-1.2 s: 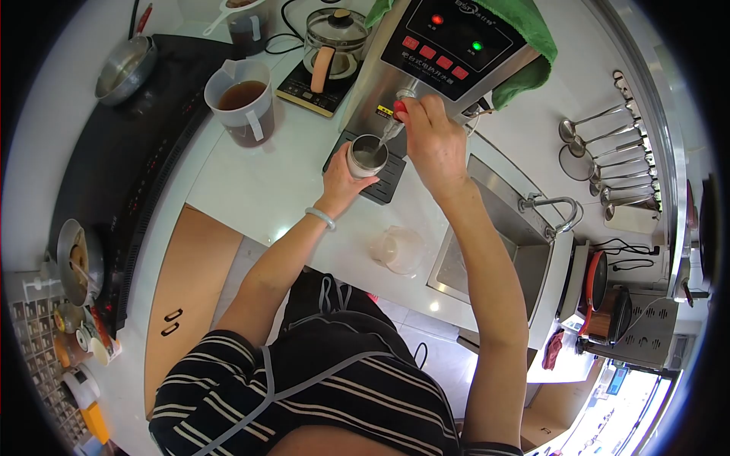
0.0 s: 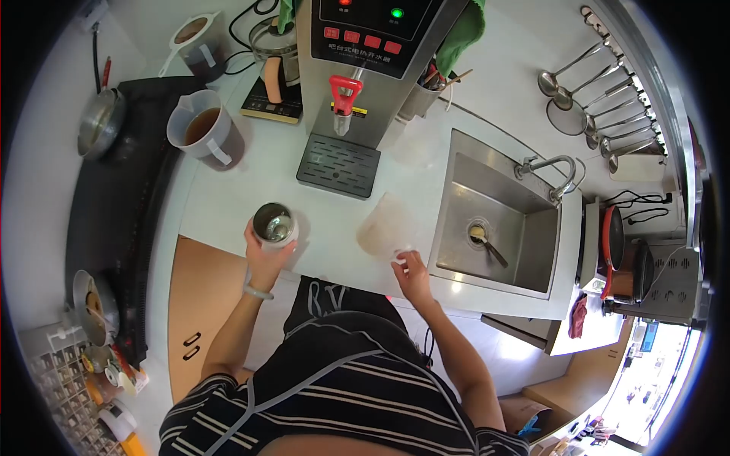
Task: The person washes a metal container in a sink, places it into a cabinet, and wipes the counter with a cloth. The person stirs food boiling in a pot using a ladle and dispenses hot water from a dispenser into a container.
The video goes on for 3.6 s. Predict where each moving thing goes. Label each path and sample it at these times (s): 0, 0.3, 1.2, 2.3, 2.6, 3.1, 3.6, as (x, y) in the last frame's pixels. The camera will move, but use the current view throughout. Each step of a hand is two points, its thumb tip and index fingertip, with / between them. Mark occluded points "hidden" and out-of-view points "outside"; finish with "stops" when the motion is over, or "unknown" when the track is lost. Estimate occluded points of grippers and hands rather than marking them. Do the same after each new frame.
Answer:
white steel-lined tumbler: (275, 225) (258, 257) (278, 258) (330, 271) (480, 312) (580, 365) (597, 328)
empty clear plastic measuring cup: (386, 229) (399, 200) (417, 218) (333, 141) (333, 141) hidden hidden
left hand: (294, 242)/(258, 216) (279, 272)/(240, 248) (300, 275)/(258, 244) (343, 294)/(321, 250) (468, 332)/(489, 295) (572, 375)/(584, 356) (593, 335)/(600, 320)
right hand: (388, 267)/(397, 259) (376, 233)/(388, 240) (420, 227)/(434, 206) (404, 246)/(426, 219) (487, 373)/(502, 365) (503, 441)/(510, 443) (545, 444)/(545, 446)

